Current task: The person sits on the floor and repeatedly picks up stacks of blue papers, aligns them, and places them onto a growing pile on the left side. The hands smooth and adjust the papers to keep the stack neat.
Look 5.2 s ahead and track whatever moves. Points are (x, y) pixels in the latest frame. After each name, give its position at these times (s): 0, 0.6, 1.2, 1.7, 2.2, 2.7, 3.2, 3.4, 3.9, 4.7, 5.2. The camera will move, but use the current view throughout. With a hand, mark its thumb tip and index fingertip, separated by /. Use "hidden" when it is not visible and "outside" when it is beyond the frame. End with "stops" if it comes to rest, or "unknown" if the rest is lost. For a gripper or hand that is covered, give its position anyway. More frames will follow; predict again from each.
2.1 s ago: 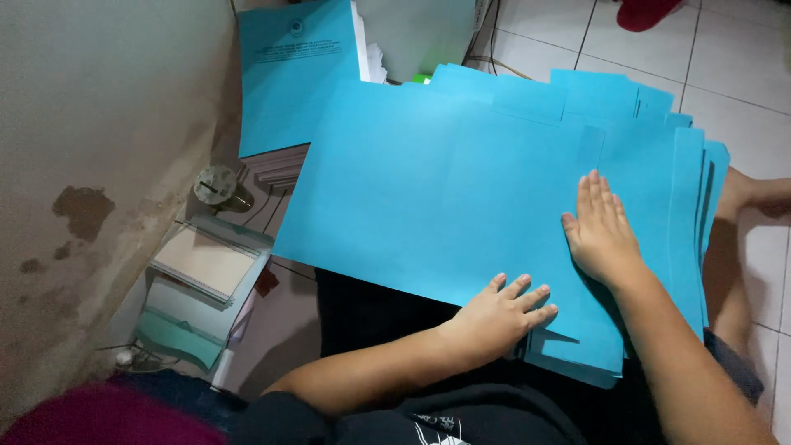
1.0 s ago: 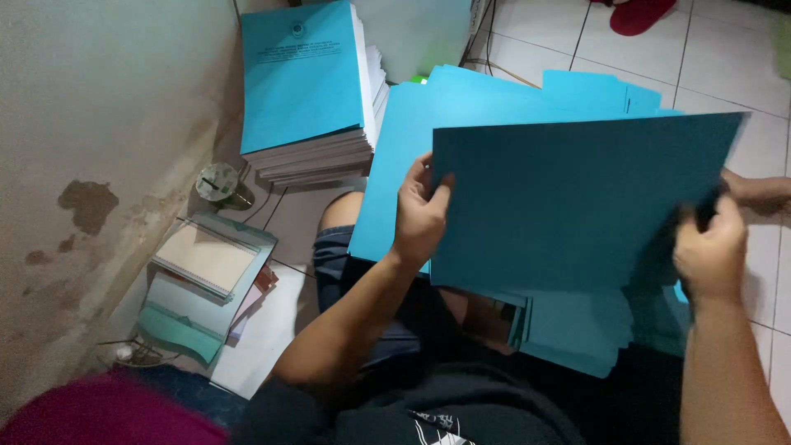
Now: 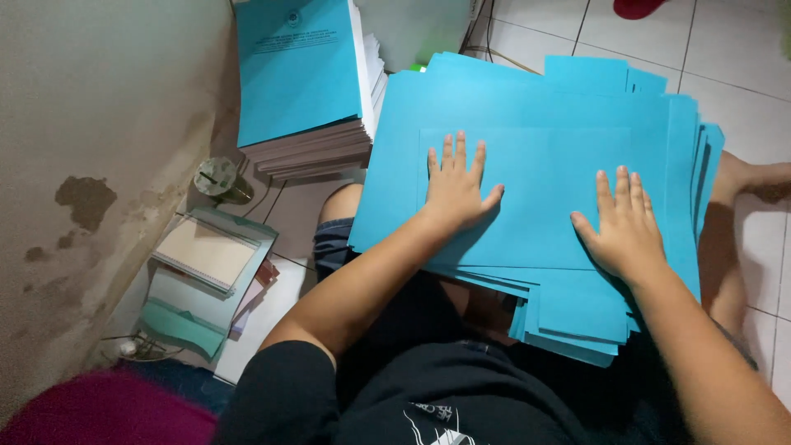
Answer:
blue paper folder: (524, 198) (519, 194) (522, 196) (526, 196) (524, 198) (523, 198) (526, 197) (527, 197) (528, 201) (556, 132) (320, 49)
left hand: (502, 189)/(484, 145) (483, 178)/(465, 139) (499, 164)/(493, 131) (488, 160)/(482, 127) (469, 150)/(455, 119) (473, 152)/(455, 117) (472, 151)/(461, 119) (483, 168)/(476, 133) (470, 277)/(478, 231) (397, 265)/(420, 252) (241, 106)/(218, 79)
right hand: (575, 215)/(603, 173) (551, 157)/(570, 126) (530, 156)/(541, 125) (581, 166)/(617, 133) (576, 165)/(607, 129) (583, 194)/(626, 158) (531, 164)/(548, 132) (587, 197)/(620, 163) (591, 203)/(624, 169) (585, 235)/(598, 209) (362, 37)/outside

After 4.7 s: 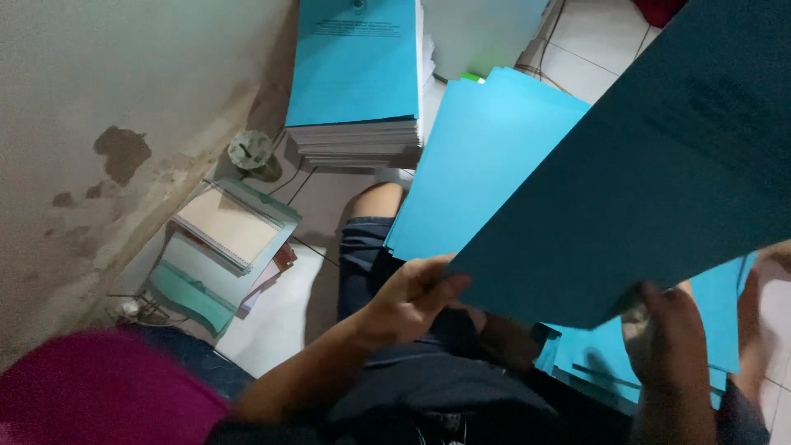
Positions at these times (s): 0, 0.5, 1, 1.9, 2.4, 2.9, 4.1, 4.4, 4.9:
blue paper folder: (643, 173) (395, 42) (357, 64) (354, 63) (352, 60) (362, 51) stops
blue paper folder: (494, 167) (494, 167) (494, 167) (494, 167) (494, 167) (494, 167) (618, 218) (609, 215) (633, 211)
left hand: (463, 282)/(489, 273) (307, 86)/(289, 54) (325, 117)/(301, 96) (326, 119)/(295, 93) (325, 119)/(288, 88) (424, 217)/(406, 187) (415, 202)/(396, 196) (394, 191)/(380, 184) (408, 176)/(400, 169)
right hand: (642, 280)/(657, 255) (445, 38)/outside (392, 99)/(416, 64) (389, 117)/(411, 84) (387, 123)/(409, 83) (608, 264)/(609, 230) (561, 365)/(590, 285) (548, 361)/(569, 285) (543, 360)/(559, 292)

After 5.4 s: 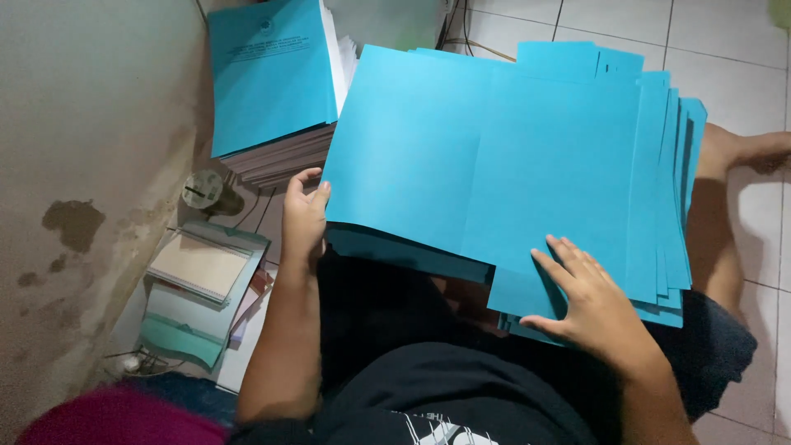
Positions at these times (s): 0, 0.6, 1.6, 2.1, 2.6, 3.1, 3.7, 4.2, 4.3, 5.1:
blue paper folder: (480, 167) (491, 160) (498, 158) (498, 161) (493, 162) (494, 164) (501, 177) (436, 161) (438, 158) (427, 152)
left hand: (324, 183)/(320, 173) (469, 217)/(474, 195) (512, 242)/(530, 212) (511, 241)/(530, 214) (533, 272)/(533, 216) (522, 266)/(544, 252) (441, 211)/(453, 208) (519, 289)/(532, 250) (525, 275)/(531, 234) (535, 272)/(545, 230)
right hand: (524, 324)/(532, 250) (561, 261)/(562, 241) (531, 242)/(560, 209) (540, 246)/(566, 211) (538, 243)/(568, 210) (732, 284)/(720, 255) (678, 297)/(696, 261) (581, 272)/(586, 224) (558, 265)/(563, 227) (547, 225)/(566, 187)

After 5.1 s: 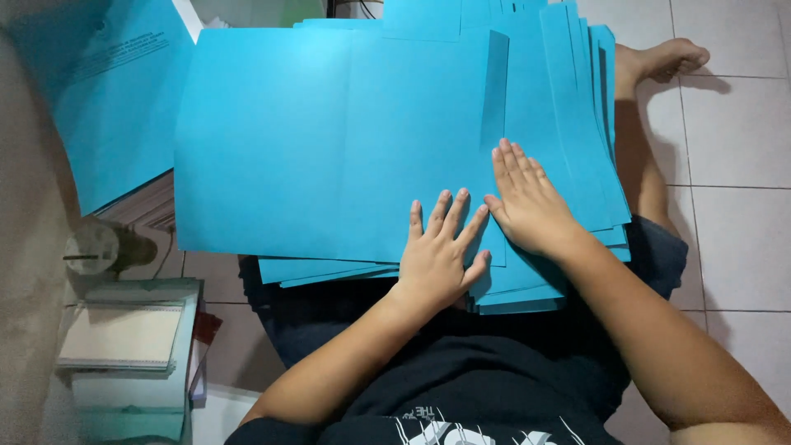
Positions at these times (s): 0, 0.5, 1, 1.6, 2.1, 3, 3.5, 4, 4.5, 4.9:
blue paper folder: (346, 142) (346, 145) (344, 146) (350, 145) (507, 209) (437, 167) (432, 159) (442, 154) (437, 160) (431, 158)
left hand: (487, 253)/(487, 207) (489, 254)/(487, 206) (500, 269)/(488, 208) (482, 253)/(496, 239) (393, 333)/(412, 317) (450, 236)/(429, 186) (412, 148)/(380, 110) (404, 146)/(376, 106) (413, 199)/(381, 159) (417, 139)/(402, 99)
right hand: (487, 196)/(496, 152) (485, 110)/(497, 67) (484, 100)/(497, 59) (621, 112)/(612, 85) (659, 170)/(673, 135) (489, 169)/(493, 136) (452, 164)/(462, 116) (500, 116)/(515, 74) (513, 129)/(526, 88) (425, 142)/(418, 103)

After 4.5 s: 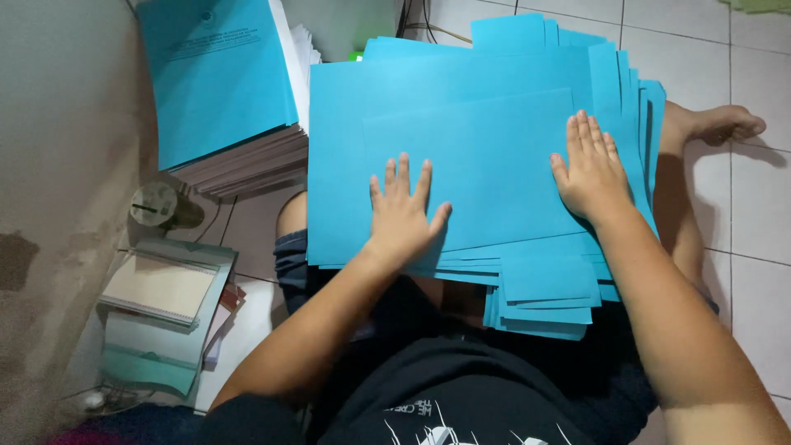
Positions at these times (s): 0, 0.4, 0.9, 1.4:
left hand: (448, 204)/(425, 162) (462, 150)/(454, 113) (447, 164)/(430, 128) (416, 222)/(395, 184)
right hand: (553, 157)/(572, 121) (467, 155)/(467, 119) (544, 168)/(568, 132) (550, 184)/(575, 148)

